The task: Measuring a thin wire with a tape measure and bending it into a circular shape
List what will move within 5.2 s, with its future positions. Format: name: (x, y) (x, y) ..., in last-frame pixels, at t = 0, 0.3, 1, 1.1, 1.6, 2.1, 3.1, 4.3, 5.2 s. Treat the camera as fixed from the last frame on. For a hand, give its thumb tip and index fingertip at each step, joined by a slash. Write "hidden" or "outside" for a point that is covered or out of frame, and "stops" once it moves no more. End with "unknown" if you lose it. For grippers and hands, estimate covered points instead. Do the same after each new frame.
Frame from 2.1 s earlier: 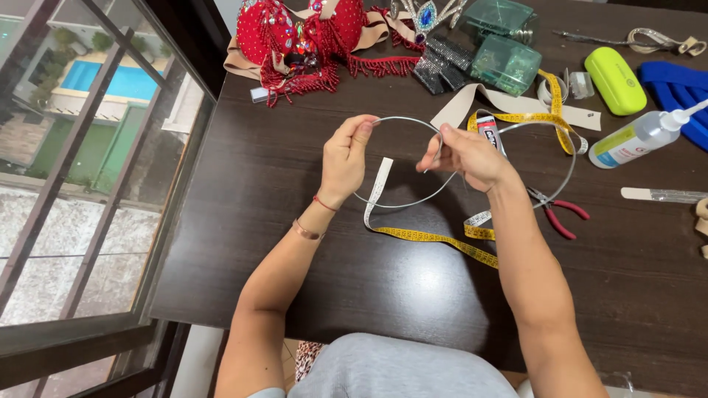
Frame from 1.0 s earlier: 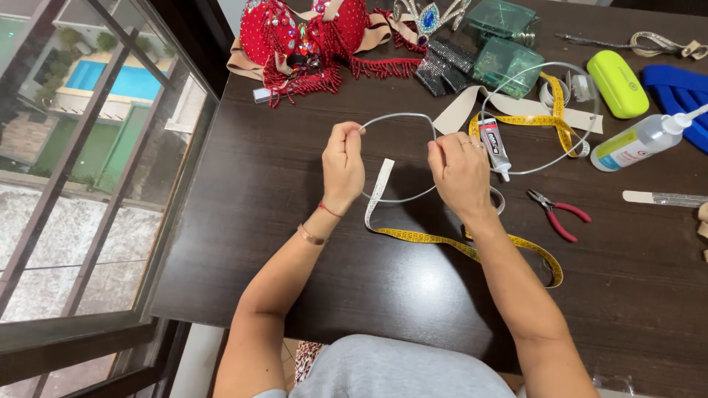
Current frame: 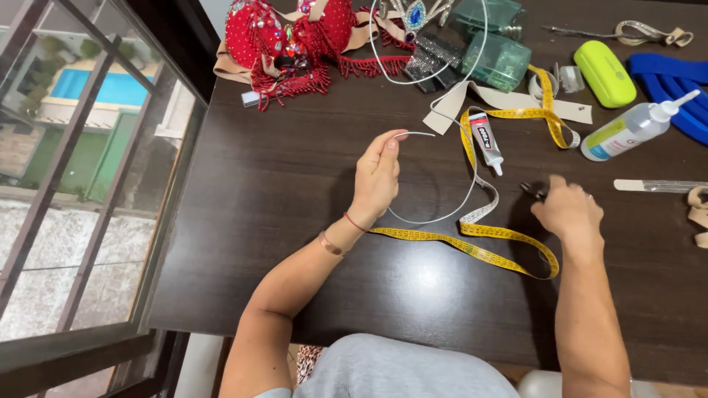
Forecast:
thin silver wire bent into two loops: (434, 108) (443, 112) (461, 115) (462, 115) (472, 119) (467, 126) (449, 152) (446, 161) (438, 159)
red-handled pliers: (538, 192) (543, 188) hidden hidden hidden hidden (551, 180) (560, 196) (560, 196)
left hand: (392, 139)/(408, 134) (399, 144)/(415, 140) (416, 158)/(432, 148) (417, 157)/(433, 148) (420, 159)/(434, 144) (424, 173)/(433, 160) (396, 143)/(409, 147) (418, 128)/(413, 126) (424, 180)/(424, 180)
right hand: (538, 205)/(552, 182) (551, 196)/(555, 198) (457, 139)/(457, 123) (458, 136)/(456, 122) (454, 135)/(453, 152) (462, 133)/(455, 135) (542, 180)/(563, 182) (449, 170)/(454, 166) (440, 159)/(440, 163)

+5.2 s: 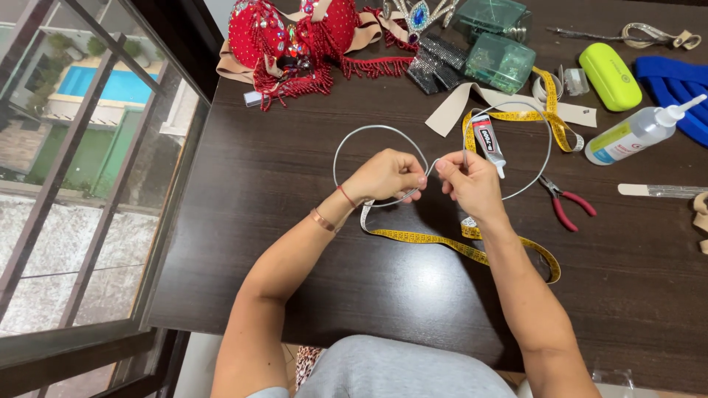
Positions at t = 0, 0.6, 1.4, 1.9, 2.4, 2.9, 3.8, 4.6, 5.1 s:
thin silver wire bent into two loops: (437, 160) (430, 158) (427, 156) (427, 157) (427, 157) (422, 159) (423, 172) (395, 194) (394, 207)
red-handled pliers: (561, 197) (561, 197) (561, 197) (561, 197) (561, 197) (561, 197) (561, 197) (560, 193) (518, 172)
left hand: (423, 181)/(424, 181) (416, 175)/(420, 181) (410, 173)/(414, 181) (409, 175)/(414, 181) (409, 171)/(415, 177) (416, 158)/(411, 163) (445, 145)/(430, 153) (420, 164)/(408, 183) (436, 180)/(421, 190)
right hand: (439, 161)/(439, 164) (452, 149)/(442, 144) (437, 179)/(424, 175) (436, 181)/(438, 200) (432, 179)/(439, 199) (439, 174)/(430, 164) (438, 183)/(435, 162) (559, 211)/(584, 190) (514, 174)/(518, 164)

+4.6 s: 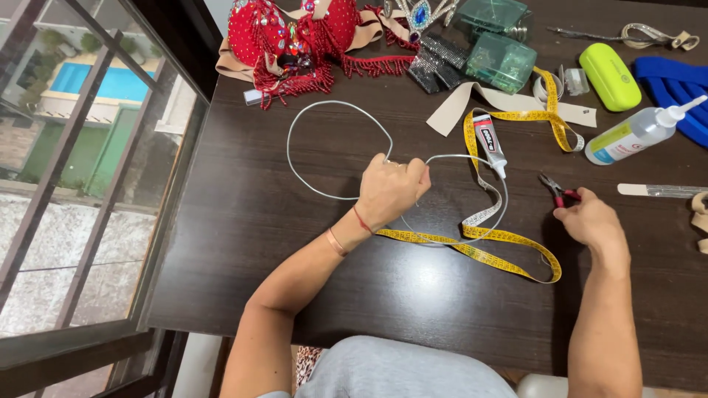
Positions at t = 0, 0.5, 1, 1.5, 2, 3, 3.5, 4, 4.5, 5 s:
thin silver wire bent into two loops: (396, 193) (395, 207) (400, 209) (401, 209) (404, 211) (405, 215) (397, 201) (394, 198) (382, 200) (398, 206)
red-handled pliers: (559, 192) (518, 171) (469, 165) (465, 165) (466, 176) (463, 173) (467, 167) (502, 162) (554, 192) (557, 195)
left hand: (421, 163)/(409, 182) (437, 179)/(422, 189) (439, 181)/(425, 192) (440, 180)/(426, 192) (445, 184)/(433, 191) (444, 183)/(431, 197) (431, 164)/(418, 179) (434, 169)/(419, 180) (414, 165)/(395, 181) (433, 184)/(420, 194)
right hand: (558, 210)/(583, 190) (515, 173)/(518, 164) (463, 152)/(460, 145) (453, 152)/(456, 150) (449, 158)/(454, 165) (459, 151)/(452, 159) (453, 158)/(454, 152) (485, 165)/(509, 160) (549, 194)/(569, 196) (543, 194)/(567, 186)

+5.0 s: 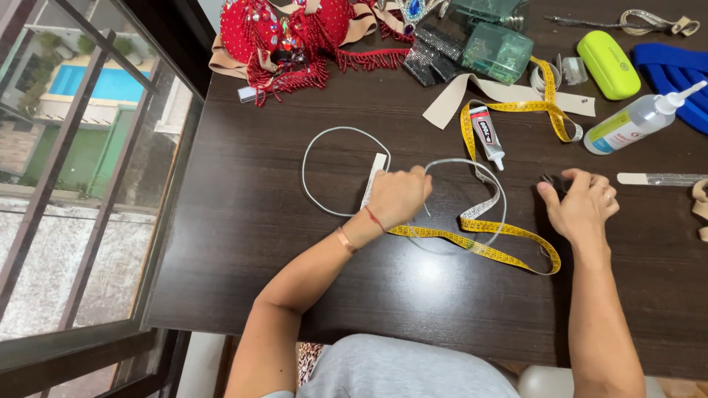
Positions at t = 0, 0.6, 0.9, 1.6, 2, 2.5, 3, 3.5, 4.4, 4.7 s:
thin silver wire bent into two loops: (396, 199) (372, 150) (394, 167) (444, 138) (430, 143) (434, 141) (431, 145) stops
red-handled pliers: (556, 185) (568, 205) stops
left hand: (431, 176)/(418, 187) (384, 97)/(373, 132) (388, 120)/(379, 147) (274, 108)/(273, 106) (412, 121)/(411, 115) (418, 157)/(420, 157) (413, 176)/(416, 180) stops
right hand: (543, 185)/(567, 176) (453, 148)/(452, 126) (419, 170)/(401, 148) (449, 141)/(441, 144) (434, 144)/(427, 150) (438, 143)/(431, 146) (436, 144)/(430, 146) (440, 146)/(434, 146) (418, 158)/(425, 161) (419, 158)/(424, 164)

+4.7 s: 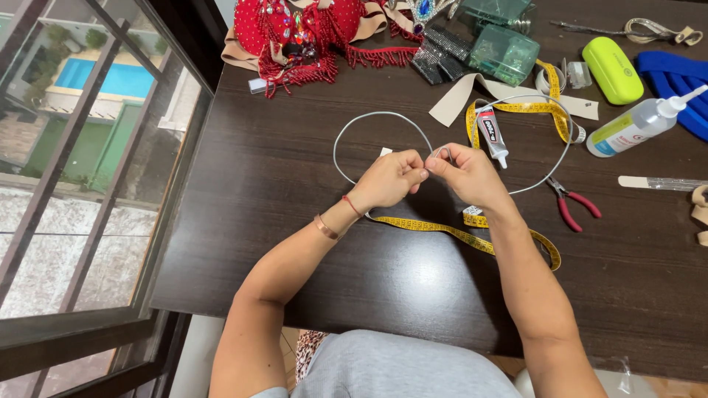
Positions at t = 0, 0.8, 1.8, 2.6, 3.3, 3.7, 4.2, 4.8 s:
thin silver wire bent into two loops: (441, 149) (444, 133) (432, 129) (427, 110) (425, 117) (429, 108) (429, 118) (434, 123)
left hand: (423, 175)/(423, 180) (326, 87)/(346, 93) (332, 102)/(344, 132) (328, 107)/(347, 136) (324, 99)/(338, 95) (334, 98)/(350, 100) (329, 102)/(344, 96) (340, 106)/(352, 100)
right hand: (426, 159)/(430, 165) (443, 196)/(455, 144) (559, 121)/(537, 133) (580, 142)/(542, 168) (556, 129)/(548, 120) (559, 121)/(560, 109) (565, 114)/(556, 114) (439, 160)/(436, 153)

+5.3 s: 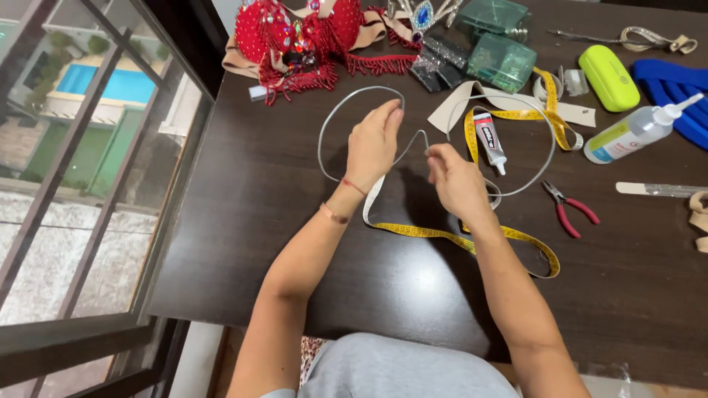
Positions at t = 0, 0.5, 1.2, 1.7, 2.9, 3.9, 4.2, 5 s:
thin silver wire bent into two loops: (423, 132) (425, 132) (427, 135) (427, 134) (457, 136) (455, 180) (481, 207) (465, 192)
left hand: (400, 111)/(399, 102) (412, 149)/(416, 153) (413, 154)/(416, 157) (412, 152)/(409, 162) (376, 141)/(386, 133) (386, 130)/(402, 134) (372, 107)/(394, 116) (375, 108)/(392, 118)
right hand: (431, 161)/(427, 156) (435, 156)/(434, 154) (436, 160)/(434, 159) (436, 159)/(434, 159) (435, 167)/(464, 122) (484, 140)/(462, 162) (501, 146)/(480, 192) (488, 139)/(465, 179)

